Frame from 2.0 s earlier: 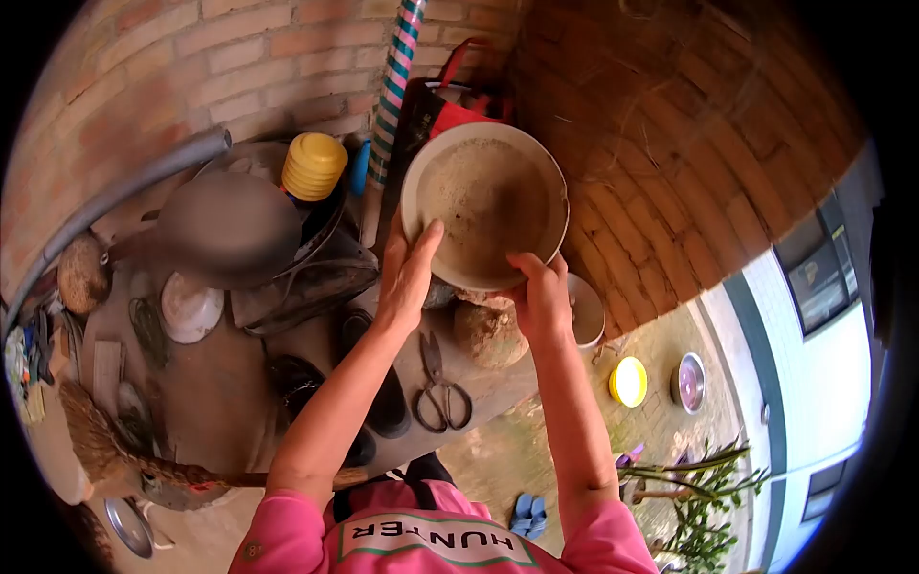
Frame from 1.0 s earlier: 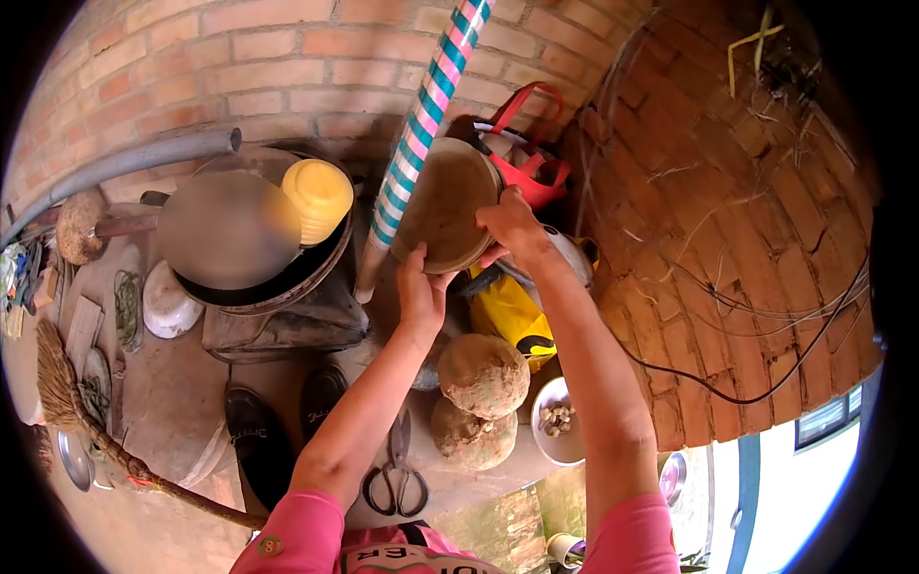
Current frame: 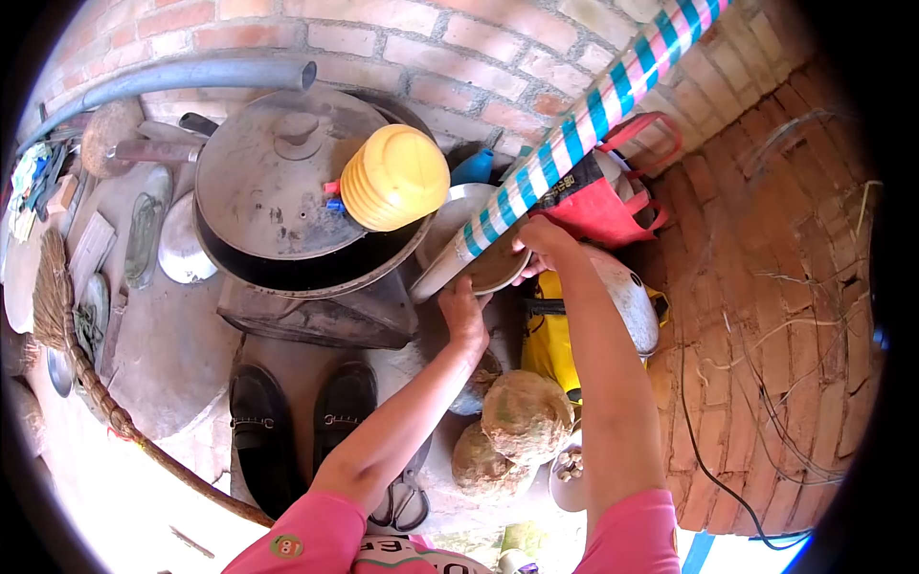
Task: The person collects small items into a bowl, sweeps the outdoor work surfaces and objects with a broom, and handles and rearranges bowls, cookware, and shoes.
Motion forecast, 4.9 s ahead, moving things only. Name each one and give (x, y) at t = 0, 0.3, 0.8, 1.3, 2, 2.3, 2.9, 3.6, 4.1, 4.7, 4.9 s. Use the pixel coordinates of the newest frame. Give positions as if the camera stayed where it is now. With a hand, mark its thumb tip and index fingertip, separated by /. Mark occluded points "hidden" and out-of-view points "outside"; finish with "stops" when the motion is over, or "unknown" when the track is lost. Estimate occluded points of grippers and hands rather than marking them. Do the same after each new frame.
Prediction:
blue plastic funnel: (472, 168) (472, 168) (466, 171) (501, 154) (503, 233) (482, 279) stops
straw broom: (92, 387) (92, 387) (92, 387) (92, 387) (92, 387) (92, 387) (92, 387) (69, 370) (38, 332) (117, 387) (137, 406)
green canvas shoe: (145, 232) (145, 232) (145, 232) (145, 232) (145, 232) (145, 232) (145, 232) (145, 232) (145, 232) (155, 208) (158, 201)
left hand: (466, 275)/(464, 267) (464, 281)/(463, 274) (473, 282)/(469, 269) (479, 279)/(461, 260) (488, 248)/(473, 249) (519, 335)/(481, 306) (207, 533)/(207, 522) (100, 475)/(106, 471) (56, 377)/(61, 377) (160, 241)/(163, 216) (156, 243)/(157, 242)
right hand: (510, 246)/(514, 250) (478, 167)/(500, 142) (468, 160)/(473, 153) (554, 143)/(565, 138) (524, 198)/(542, 177) (528, 199)/(540, 181) (311, 469)/(306, 449) (129, 435)/(128, 413) (94, 447)/(97, 427) (148, 536)/(165, 535) (165, 552)/(184, 553)

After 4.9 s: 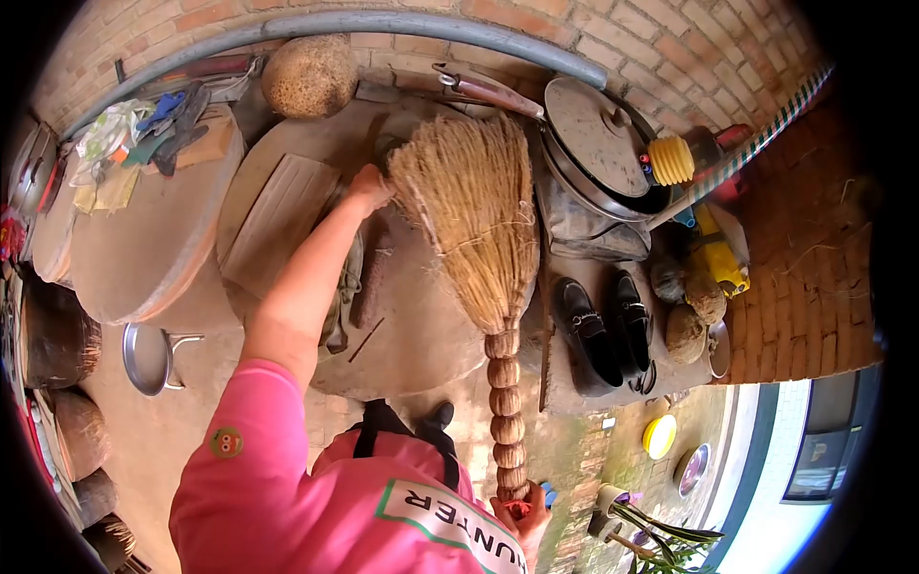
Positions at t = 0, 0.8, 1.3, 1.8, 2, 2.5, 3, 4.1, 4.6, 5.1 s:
straw broom: (500, 330) (487, 341) (496, 343) (498, 338) (496, 335) (485, 321) (461, 325) (416, 297) (470, 359) (508, 366)
green canvas shoe: (391, 146) (349, 306) (349, 306) (349, 306) (349, 304) (360, 305) (367, 293) (347, 566) hidden hidden
green canvas shoe: (345, 287) (345, 287) (345, 287) (345, 287) (310, 286) (308, 299) (346, 341) (310, 558) hidden hidden
left hand: (391, 188)/(387, 187) (312, 328)/(301, 337) (325, 321)/(300, 327) (328, 306)/(296, 293) (338, 302)/(295, 274) (337, 313)/(300, 297) (335, 313)/(316, 315) (317, 498)/(317, 501) (307, 390)/(308, 397) (348, 341)/(348, 344)
right hand: (494, 500)/(520, 484) (513, 488)/(531, 472) (516, 488)/(533, 475) (516, 483)/(531, 469) (514, 477)/(529, 464) (505, 474)/(517, 464) (545, 431)/(558, 432) (528, 457)/(538, 428) (512, 486)/(530, 452) (536, 491)/(552, 468)

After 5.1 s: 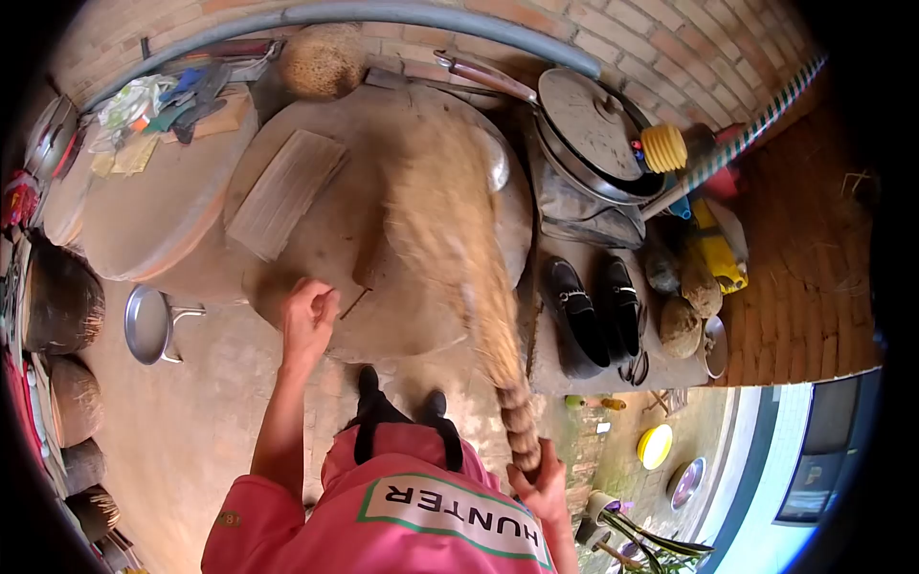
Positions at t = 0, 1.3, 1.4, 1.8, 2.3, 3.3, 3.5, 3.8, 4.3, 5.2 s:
straw broom: (488, 330) (501, 294) (500, 293) (531, 274) (504, 284) (518, 367) (518, 384) (505, 378) (521, 299) (470, 261)
white enamel dish: (492, 161) (457, 150) (456, 148) (468, 154) (474, 154) (409, 128) (397, 162) (398, 154) (291, 151) (188, 267)
left hand: (334, 292)/(333, 295) (422, 143)/(418, 144) (426, 142)/(420, 141) (436, 136)/(430, 141) (441, 127)/(434, 129) (383, 164)/(383, 160) (371, 199)/(372, 194) (359, 174)/(365, 170) (237, 186)/(224, 195) (151, 316)/(153, 326)
right hand: (511, 467)/(529, 444) (498, 394)/(511, 391) (500, 393)/(512, 390) (518, 398)/(532, 399) (496, 384)/(506, 379) (473, 477)/(489, 460) (472, 486)/(489, 470) (467, 499)/(483, 489) (528, 411)/(555, 407) (536, 355)/(553, 336)

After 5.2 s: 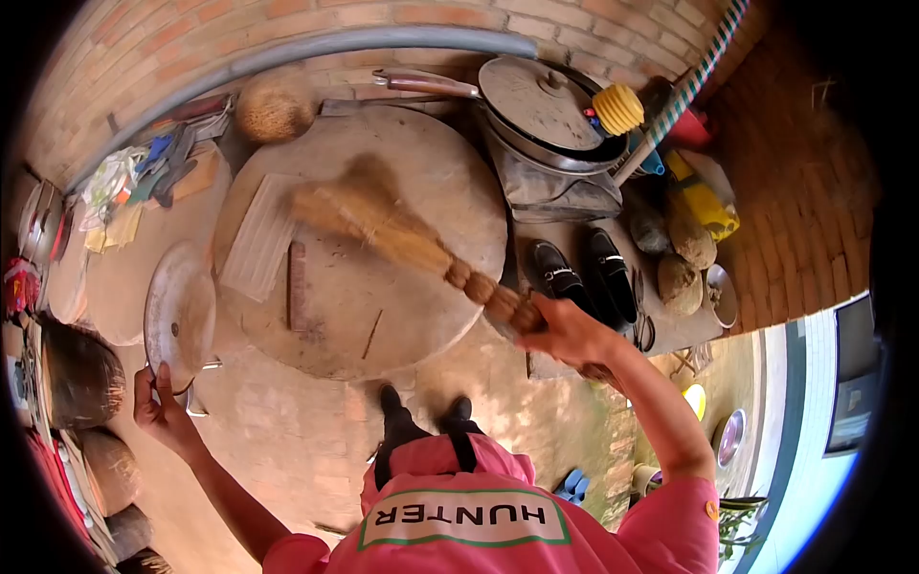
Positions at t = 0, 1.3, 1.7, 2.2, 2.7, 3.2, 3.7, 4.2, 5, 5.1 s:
straw broom: (438, 263) (382, 234) (469, 268) (438, 292) (457, 302) (457, 298) (462, 280) (445, 278) (434, 290) (435, 291)
white enamel dish: (181, 316) (167, 280) (181, 239) (277, 124) (520, 56) (555, 80) stops
left hand: (160, 366)/(164, 375) (139, 330)/(145, 343) (144, 283)/(145, 295) (211, 144)/(217, 138) (478, 32)/(468, 34) (537, 82)/(529, 84) (324, 106)/(317, 129) (325, 134)/(322, 135) (407, 105)/(408, 101) (409, 106)/(410, 101)
right hand: (519, 340)/(536, 319) (460, 304)/(479, 281) (508, 369)/(534, 355) (488, 386)/(515, 371) (518, 376)/(533, 350) (522, 374)/(540, 352) (505, 370)/(525, 355) (439, 384)/(464, 379) (444, 369)/(466, 358) (445, 370)/(467, 358)

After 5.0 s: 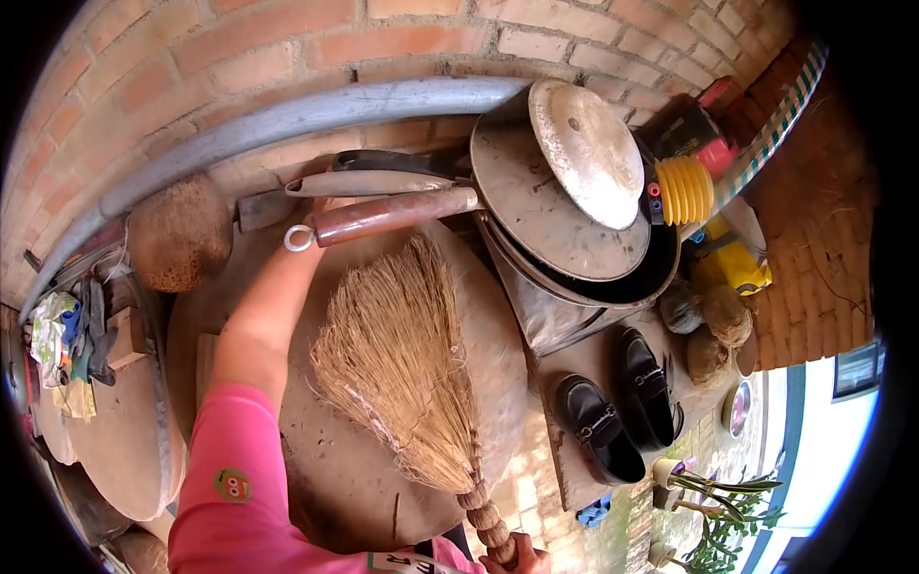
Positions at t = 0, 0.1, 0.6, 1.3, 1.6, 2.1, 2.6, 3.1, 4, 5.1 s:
straw broom: (452, 466) (454, 466) (460, 469) (468, 425) (412, 374) (339, 384) (380, 448) (417, 467) (429, 496) (459, 544)
long thin metal shovel: (280, 205) (320, 206) (309, 205) (310, 183) (302, 180) (297, 182) (311, 187) (312, 206) (300, 248) (292, 285)
left hand: (358, 194)/(357, 184) (360, 195)/(360, 185) (364, 197)/(363, 184) (355, 176)/(345, 150) (360, 170)/(354, 162) (374, 168)/(368, 161) (380, 184)/(378, 174) (358, 190)/(359, 184) (293, 268)/(301, 255) (206, 332)/(210, 316)
right hand: (486, 558)/(506, 543) (487, 558)/(507, 541) (491, 563)/(508, 551) (513, 525)/(535, 499) (504, 474)/(524, 454) (473, 454)/(481, 428) (501, 516)/(509, 498) (508, 548)/(520, 529) (510, 572)/(523, 552) outside

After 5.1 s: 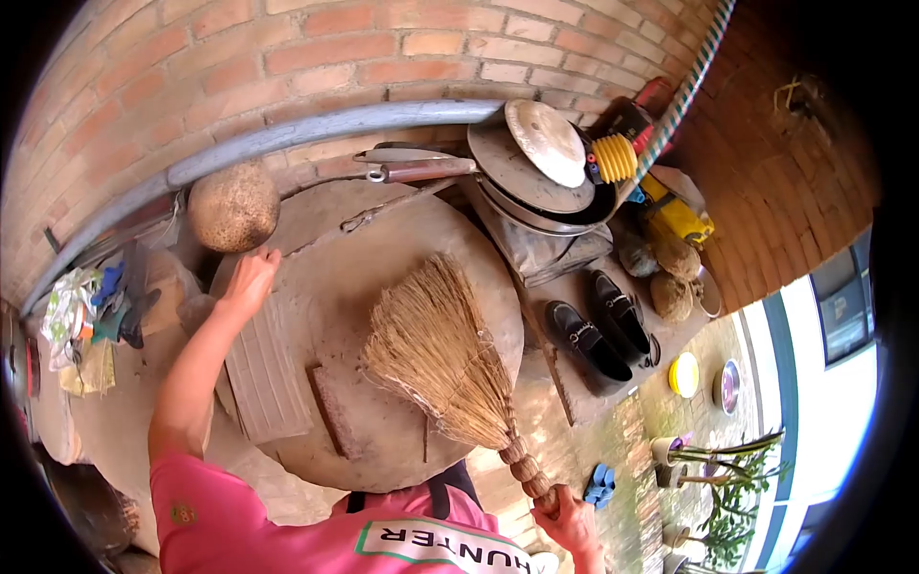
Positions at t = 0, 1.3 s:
straw broom: (491, 430) (523, 489)
long thin metal shovel: (352, 224) (500, 450)
left hand: (262, 277)/(269, 261) outside/(324, 572)
right hand: (531, 512)/(551, 494) (653, 473)/(641, 442)

